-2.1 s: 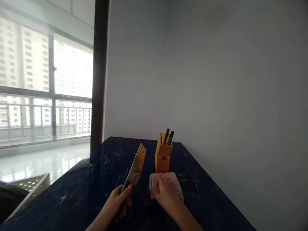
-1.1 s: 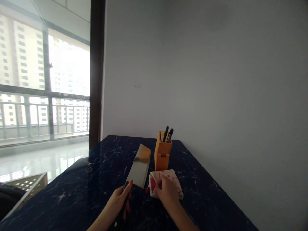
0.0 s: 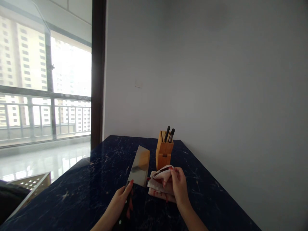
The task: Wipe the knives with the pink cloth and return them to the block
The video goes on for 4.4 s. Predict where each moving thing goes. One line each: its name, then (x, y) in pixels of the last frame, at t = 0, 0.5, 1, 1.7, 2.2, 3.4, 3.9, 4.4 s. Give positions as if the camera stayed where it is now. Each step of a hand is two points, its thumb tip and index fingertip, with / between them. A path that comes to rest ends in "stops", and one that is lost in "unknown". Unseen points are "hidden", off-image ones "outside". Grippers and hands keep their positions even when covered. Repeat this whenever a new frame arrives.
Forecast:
steel cleaver with black handle: (138, 172) (143, 175) (140, 171) (140, 173) hidden (136, 183) stops
right hand: (172, 168)/(171, 171) (170, 168)/(169, 170) (168, 169)/(167, 172) (158, 181)/(159, 177) (163, 187)/(162, 184) (170, 173)/(169, 171) (161, 184)/(160, 178) (168, 181)/(165, 178)

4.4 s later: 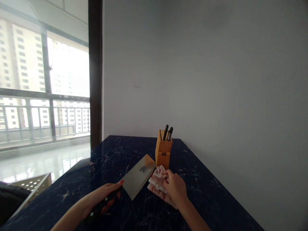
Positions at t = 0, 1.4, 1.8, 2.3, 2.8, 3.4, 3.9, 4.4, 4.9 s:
steel cleaver with black handle: (135, 180) (147, 190) (146, 191) (146, 191) (147, 191) (145, 192) (142, 190) stops
pink patterned cloth: (162, 184) (162, 174) (159, 177) (161, 174) (162, 175) (162, 180) (160, 186) (158, 190) (157, 190)
left hand: (123, 178)/(121, 195) (140, 200)/(135, 207) (139, 202)/(136, 207) (136, 205)/(136, 207) (135, 206)/(137, 207) (132, 201)/(133, 205) (131, 198)/(127, 198) stops
right hand: (167, 179)/(164, 176) (159, 180)/(153, 173) (156, 181)/(151, 174) (159, 178)/(155, 170) (164, 173)/(161, 164) (158, 184)/(154, 180) (152, 192)/(149, 187) (149, 200)/(148, 196) (147, 199)/(147, 195)

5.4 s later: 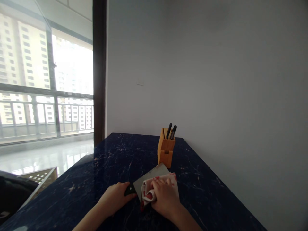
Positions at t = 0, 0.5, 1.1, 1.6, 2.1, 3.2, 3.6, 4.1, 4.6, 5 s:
pink patterned cloth: (161, 187) (160, 187) (162, 188) (164, 183) (161, 186) (173, 180) (175, 183) (170, 181) (163, 190) (178, 182)
left hand: (134, 194)/(130, 194) (134, 194)/(130, 194) (135, 194)/(130, 194) (134, 194)/(130, 193) (134, 193)/(131, 192) (138, 191)/(134, 186) (137, 191)/(132, 188) stops
right hand: (153, 198)/(152, 189) (145, 212)/(149, 196) (155, 195)/(152, 189) (158, 188)/(155, 186) (152, 192)/(148, 189) (172, 165)/(170, 163) (173, 170)/(170, 168) (163, 181)/(159, 178) (154, 198)/(152, 195) (170, 189)/(168, 182)

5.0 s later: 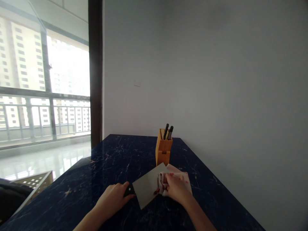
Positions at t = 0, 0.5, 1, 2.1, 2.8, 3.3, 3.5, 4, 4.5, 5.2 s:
steel cleaver with black handle: (146, 187) (145, 186) (145, 186) (148, 189) (149, 187) (147, 187) (147, 186) (148, 184) (148, 182) (151, 180)
pink patterned cloth: (175, 182) (182, 179) (182, 179) (169, 185) (172, 184) (178, 194) (179, 197) (168, 194) (161, 197) (159, 193)
right hand: (167, 189)/(165, 183) (173, 177)/(172, 176) (175, 177)/(172, 177) (161, 172)/(160, 169) (174, 166)/(172, 164) (169, 177)/(170, 175) (166, 185)/(165, 180) (155, 197)/(153, 190) (149, 204)/(144, 196) (148, 190)/(143, 188)

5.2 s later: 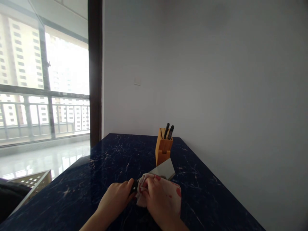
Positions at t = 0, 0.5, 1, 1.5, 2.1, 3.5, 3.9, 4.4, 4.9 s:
right hand: (149, 190)/(143, 187) (146, 189)/(142, 176) (144, 186)/(139, 183) (144, 187)/(140, 187) (144, 188)/(139, 190) (145, 188)/(141, 189) (149, 184)/(143, 186) (146, 182)/(142, 184) (146, 185)/(141, 186)

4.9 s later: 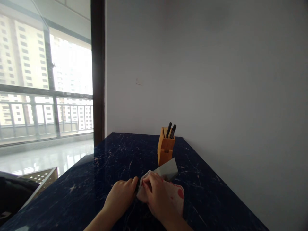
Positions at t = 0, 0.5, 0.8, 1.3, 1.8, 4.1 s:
pink patterned cloth: (162, 191) (163, 195) (162, 194) (163, 196) (170, 196) (165, 195)
right hand: (149, 182)/(144, 184) (149, 187)/(145, 188) (149, 184)/(146, 185) (148, 185)/(146, 187) (161, 171)/(157, 171) (150, 181)/(144, 185)

